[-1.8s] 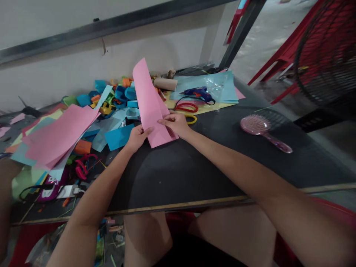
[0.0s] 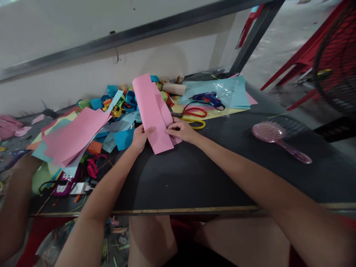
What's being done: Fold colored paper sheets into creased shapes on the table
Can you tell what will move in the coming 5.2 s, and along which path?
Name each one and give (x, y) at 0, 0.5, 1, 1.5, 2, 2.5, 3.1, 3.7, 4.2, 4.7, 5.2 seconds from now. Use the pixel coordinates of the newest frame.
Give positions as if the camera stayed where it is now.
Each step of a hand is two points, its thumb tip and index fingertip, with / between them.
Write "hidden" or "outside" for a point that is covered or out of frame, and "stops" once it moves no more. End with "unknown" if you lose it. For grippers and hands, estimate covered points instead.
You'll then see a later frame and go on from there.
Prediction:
pink paper sheet: (153, 113) (146, 112) (145, 113) (145, 112) (146, 113) (145, 112) (139, 124) (141, 127) (149, 108) (143, 108) (147, 115)
left hand: (156, 127)/(153, 124) (151, 124)/(147, 122) (151, 124)/(147, 122) (150, 123)/(146, 122) (151, 123)/(146, 121) (139, 118)/(137, 120) (106, 111)/(109, 117) (100, 112)/(104, 121) (158, 132)/(156, 130) (158, 134)/(155, 131) (150, 129)/(148, 126)
right hand: (165, 131)/(166, 133) (163, 131)/(167, 133) (164, 130)/(165, 133) (165, 130)/(166, 122) (164, 135)/(165, 130) (169, 141)/(169, 139) (171, 149)/(171, 146) (172, 148)/(172, 145) (168, 139)/(171, 138) (166, 140)/(169, 140) (176, 122)/(170, 128)

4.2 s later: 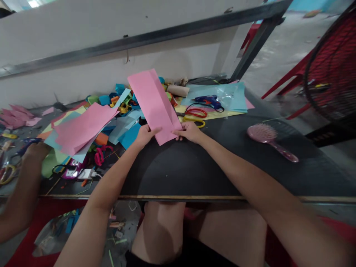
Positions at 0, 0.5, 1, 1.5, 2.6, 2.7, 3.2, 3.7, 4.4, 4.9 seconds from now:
pink paper sheet: (154, 105) (149, 105) (152, 111) (167, 122) (171, 119) (170, 119) (167, 119) (173, 120) (169, 121) (167, 119)
left hand: (161, 128)/(159, 126) (160, 129)/(158, 127) (154, 124)/(152, 122) (161, 137)/(163, 129) (155, 128)/(158, 126) (155, 128)/(158, 125) (155, 127)/(156, 125) (160, 133)/(161, 127) (159, 132)/(163, 130) (156, 131)/(159, 129)
right hand: (170, 134)/(173, 134) (168, 135)/(171, 136) (178, 119)/(172, 125) (169, 139)/(164, 137) (172, 129)/(171, 121) (172, 134)/(174, 118) (173, 131)/(172, 117) (175, 131)/(171, 130) (175, 131)/(172, 130) (174, 119)/(180, 134)

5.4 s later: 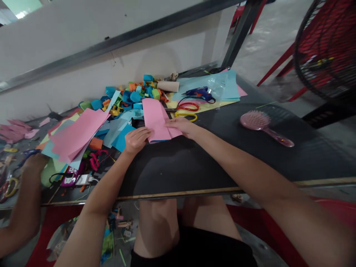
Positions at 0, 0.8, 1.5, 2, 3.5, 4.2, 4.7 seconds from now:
pink paper sheet: (157, 120) (160, 116) (146, 98) (140, 100) (141, 106) (131, 100) (134, 104)
left hand: (150, 135)/(152, 135) (148, 124)/(152, 125) (153, 128)/(153, 128) (149, 126)/(149, 127) (150, 126)/(149, 127) (142, 121)/(141, 122) (139, 120)/(138, 122)

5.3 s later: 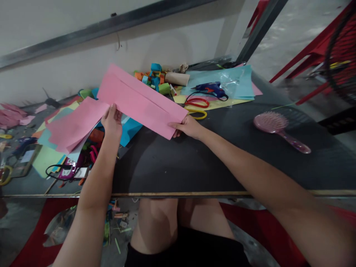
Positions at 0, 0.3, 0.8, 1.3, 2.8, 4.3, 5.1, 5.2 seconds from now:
pink paper sheet: (142, 102) (145, 104) (145, 109) (147, 95) (141, 99) (137, 99) (139, 94) (138, 93)
left hand: (113, 103)/(114, 105) (104, 102)/(107, 103) (99, 103)/(104, 104) (154, 118)/(153, 120) (149, 116)/(149, 118) (147, 116)/(147, 118) stops
right hand: (166, 125)/(169, 127) (172, 124)/(176, 127) (172, 126)/(175, 128) (169, 120)/(172, 123) (168, 121)/(171, 126) (172, 117)/(172, 123) (167, 121)/(169, 127) (167, 121)/(169, 127)

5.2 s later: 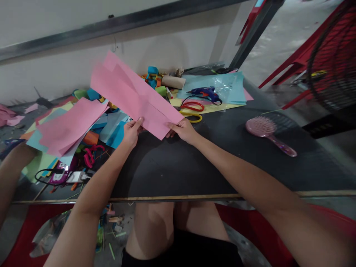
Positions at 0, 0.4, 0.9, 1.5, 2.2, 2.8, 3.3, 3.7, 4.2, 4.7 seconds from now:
pink paper sheet: (135, 96) (139, 102) (138, 102) (137, 105) (137, 111) (142, 102) (142, 86) (142, 90) (138, 88) (145, 99)
left hand: (143, 117)/(143, 122) (126, 110)/(125, 114) (123, 109)/(123, 112) (115, 108)/(115, 112) unknown

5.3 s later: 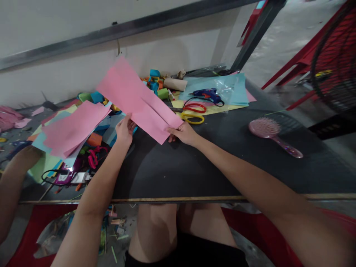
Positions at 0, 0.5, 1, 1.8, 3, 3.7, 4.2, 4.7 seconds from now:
pink paper sheet: (141, 102) (140, 112) (145, 112) (140, 123) (140, 131) (149, 116) (136, 96) (140, 88)
left hand: (131, 113)/(130, 117) (109, 111)/(109, 114) (113, 111)/(104, 109) (152, 127)/(149, 126) (160, 133)/(157, 131) (163, 136)/(160, 139) (155, 123)/(155, 128) (158, 128)/(157, 132)
right hand: (164, 130)/(167, 134) (164, 132)/(168, 136) (170, 128)/(173, 132) (168, 126)/(167, 128) (163, 132)/(169, 136) (173, 117)/(173, 122) (175, 115)/(176, 108) (169, 121)/(173, 120)

